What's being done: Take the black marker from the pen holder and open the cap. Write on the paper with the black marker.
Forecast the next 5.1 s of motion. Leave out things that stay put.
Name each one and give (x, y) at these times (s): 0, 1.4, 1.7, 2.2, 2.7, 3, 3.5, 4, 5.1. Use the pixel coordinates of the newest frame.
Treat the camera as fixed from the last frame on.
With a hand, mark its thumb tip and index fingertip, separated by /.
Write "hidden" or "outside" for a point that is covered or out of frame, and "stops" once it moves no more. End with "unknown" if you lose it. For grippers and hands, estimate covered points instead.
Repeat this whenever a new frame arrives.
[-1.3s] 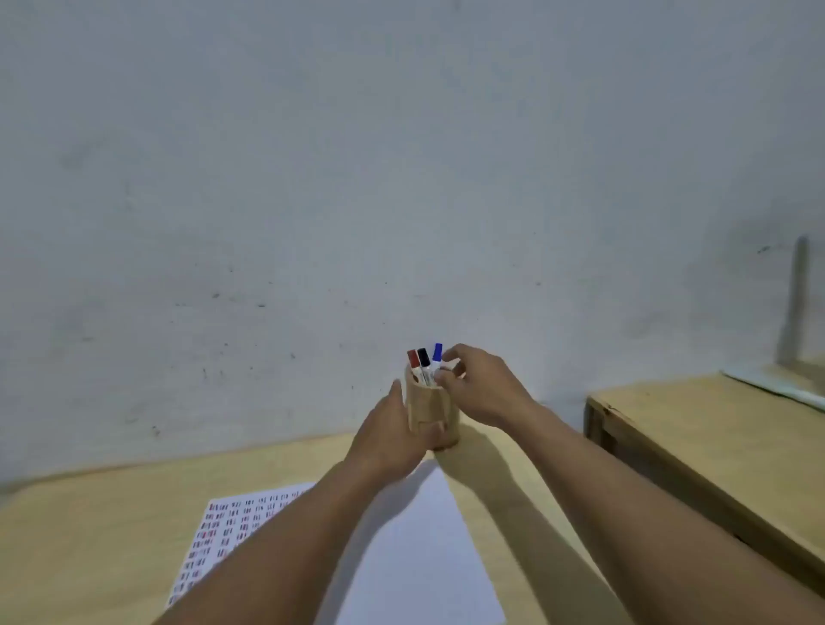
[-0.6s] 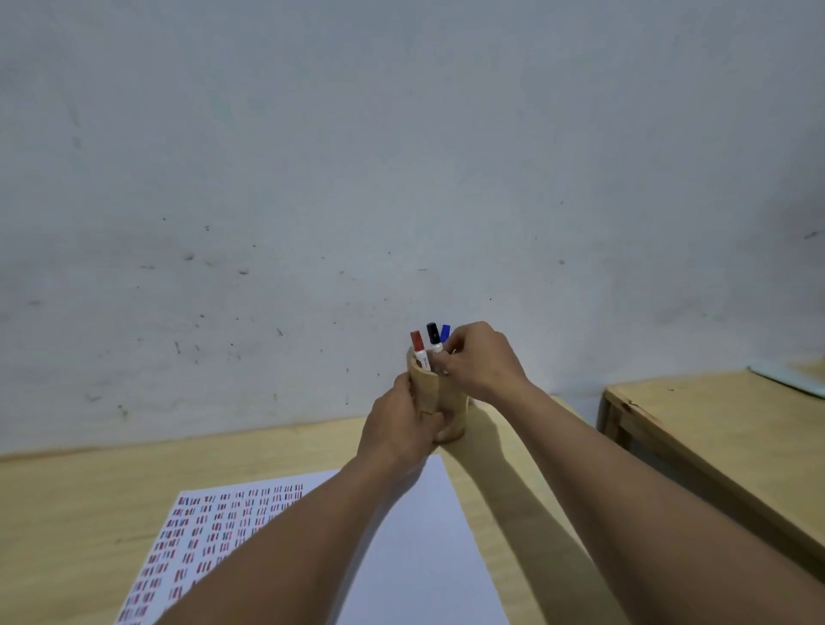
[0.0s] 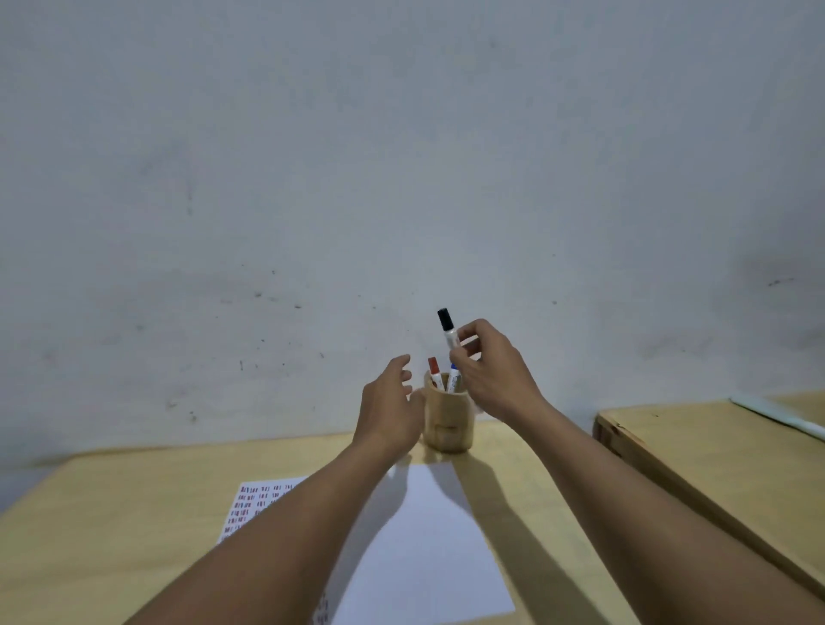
black marker: (454, 343) (373, 442) (367, 445) (366, 453) (378, 496) (372, 501) (371, 503) (389, 488) (371, 462)
black marker cap: (445, 318) (311, 436) (267, 459) (212, 495) (207, 508) (207, 508) (207, 508) (207, 508) (300, 470)
left hand: (420, 388)/(407, 354) (311, 419)/(317, 433) (269, 439)/(268, 460) (209, 498)/(219, 481) (183, 556)/(198, 525) (187, 560)/(200, 522) (191, 561)/(203, 522) (182, 556)/(183, 531) (286, 461)/(296, 463)
right hand: (454, 337)/(454, 341) (339, 423)/(323, 438) (335, 430)/(324, 445) (335, 444)/(323, 460) (345, 513)/(350, 528) (342, 524)/(357, 543) (341, 523)/(360, 544) (355, 505)/(365, 521) (351, 456)/(345, 463)

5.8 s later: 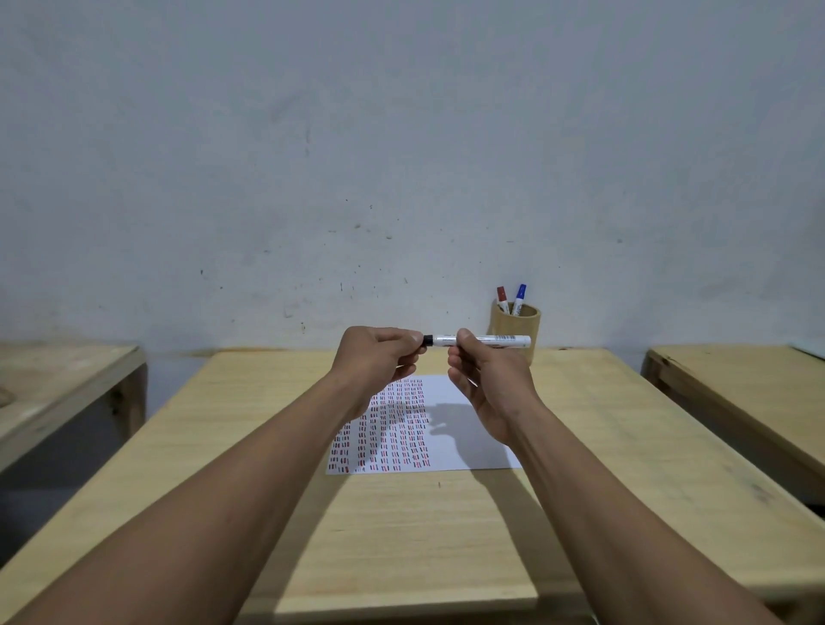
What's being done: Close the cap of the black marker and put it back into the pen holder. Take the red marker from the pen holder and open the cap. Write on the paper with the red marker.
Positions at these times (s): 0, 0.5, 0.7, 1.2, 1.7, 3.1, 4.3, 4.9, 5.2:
black marker: (477, 341) (490, 315) (503, 300) (539, 272) (521, 303) (529, 304) stops
black marker cap: (427, 340) (461, 299) (486, 277) (553, 234) (524, 288) (531, 290) stops
red marker: (504, 305) (504, 305) (504, 305) (504, 305) (504, 305) (495, 318) (467, 340) (471, 363) (464, 381)
red marker cap: (501, 294) (501, 294) (501, 294) (501, 294) (501, 294) (477, 302) hidden (331, 381) (331, 381)
left hand: (416, 339)/(421, 342) (453, 283)/(462, 290) (466, 260)/(475, 289) (520, 338)/(495, 314) (518, 338)/(507, 334) (473, 303)/(475, 289) (354, 360)/(352, 354) (325, 382)/(319, 366) (322, 409)/(323, 390)
right hand: (459, 333)/(453, 341) (493, 325)/(480, 314) (503, 306)/(499, 313) (546, 259)/(546, 252) (528, 295)/(532, 287) (491, 309)/(491, 316) (438, 336)/(434, 343) (442, 369)/(438, 379) (435, 396)/(441, 411)

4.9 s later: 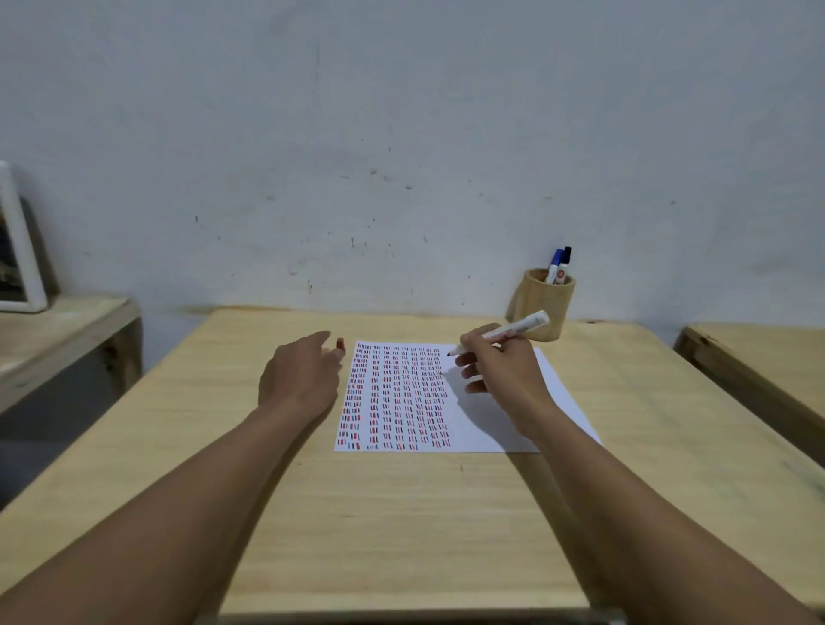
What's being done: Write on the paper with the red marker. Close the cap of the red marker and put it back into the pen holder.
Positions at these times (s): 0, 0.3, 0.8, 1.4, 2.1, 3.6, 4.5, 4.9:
red marker: (500, 334) (490, 354) (483, 358) (494, 353) (470, 337) (512, 310) (586, 237) (563, 266)
red marker cap: (340, 344) (340, 344) (340, 344) (340, 344) hidden (498, 281) (626, 201) (599, 234)
left hand: (334, 347)/(327, 330) (330, 377)/(330, 355) (330, 378)/(331, 354) (329, 376)/(325, 359) (343, 339)/(349, 337) (484, 263)/(484, 264) (572, 310)/(518, 268) (562, 305)/(538, 281)
right hand: (467, 339)/(461, 350) (457, 369)/(463, 385) (456, 373)/(467, 392) (461, 368)/(472, 387) (446, 337)/(440, 343) (494, 311)/(494, 315) (581, 224)/(580, 227) (584, 251)/(568, 253)

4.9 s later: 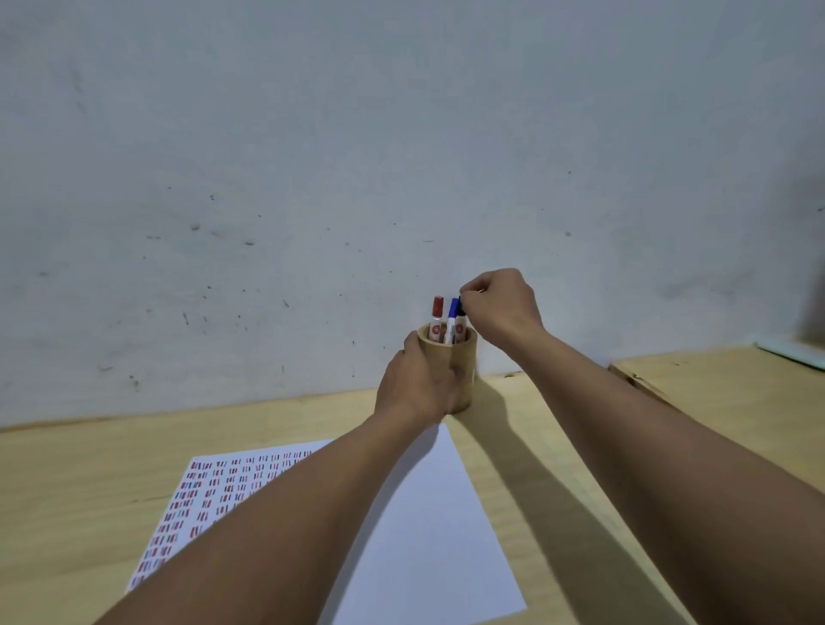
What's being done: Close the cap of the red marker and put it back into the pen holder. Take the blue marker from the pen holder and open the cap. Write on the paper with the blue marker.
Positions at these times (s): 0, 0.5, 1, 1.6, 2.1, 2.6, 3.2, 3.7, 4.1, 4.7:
blue marker: (450, 327) (450, 327) (449, 322) (435, 254) (367, 409) (361, 403) (303, 446) (306, 448) (334, 469) (343, 493)
blue marker cap: (454, 308) (454, 308) (450, 303) (448, 203) (316, 360) (273, 371) (171, 454) (138, 492) (140, 501) (140, 501)
left hand: (460, 371)/(434, 340) (458, 367)/(427, 337) (457, 368)/(429, 334) (383, 357)/(367, 300) (304, 314)/(325, 311) (263, 352)/(278, 357) (178, 429)/(163, 438) (127, 490)/(161, 478) (99, 546)/(128, 507) (112, 554)/(134, 502)
right hand: (479, 301)/(462, 304) (474, 312)/(455, 310) (452, 325)/(458, 331) (440, 227)/(443, 224) (340, 369)/(340, 362) (323, 355)/(297, 413) (268, 417)/(259, 440) (269, 455)/(261, 470) (303, 487)/(302, 504) (315, 503)/(335, 529)

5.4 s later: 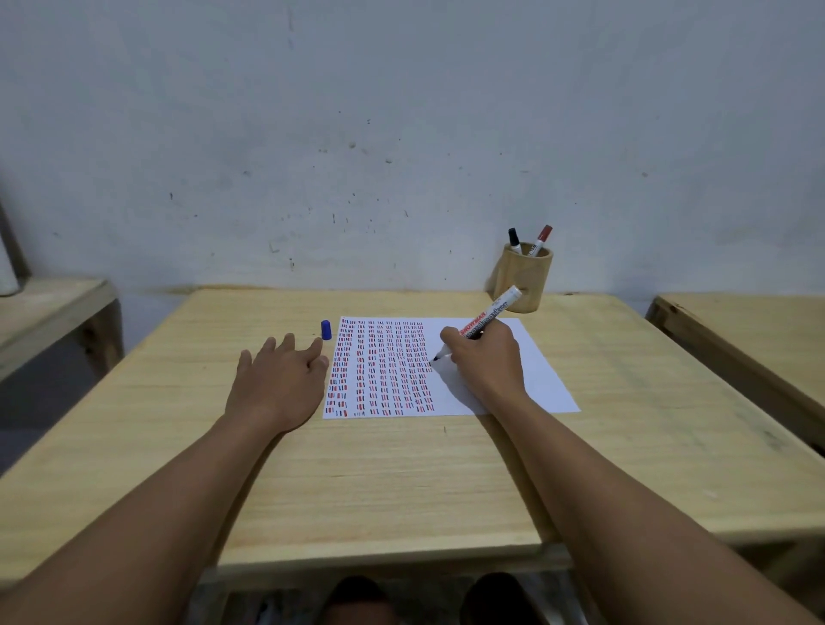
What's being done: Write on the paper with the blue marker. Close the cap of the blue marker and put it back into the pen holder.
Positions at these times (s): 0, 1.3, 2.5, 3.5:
blue marker: (477, 323) (469, 294) (523, 264) (536, 249)
blue marker cap: (326, 330) (403, 290) (489, 225) (534, 235)
left hand: (317, 356)/(317, 337) (395, 286)/(398, 286) (474, 218)/(486, 212) (524, 279)/(513, 267)
right hand: (449, 332)/(462, 350) (455, 282)/(452, 290) (523, 263)/(513, 273) (538, 249)/(538, 258)

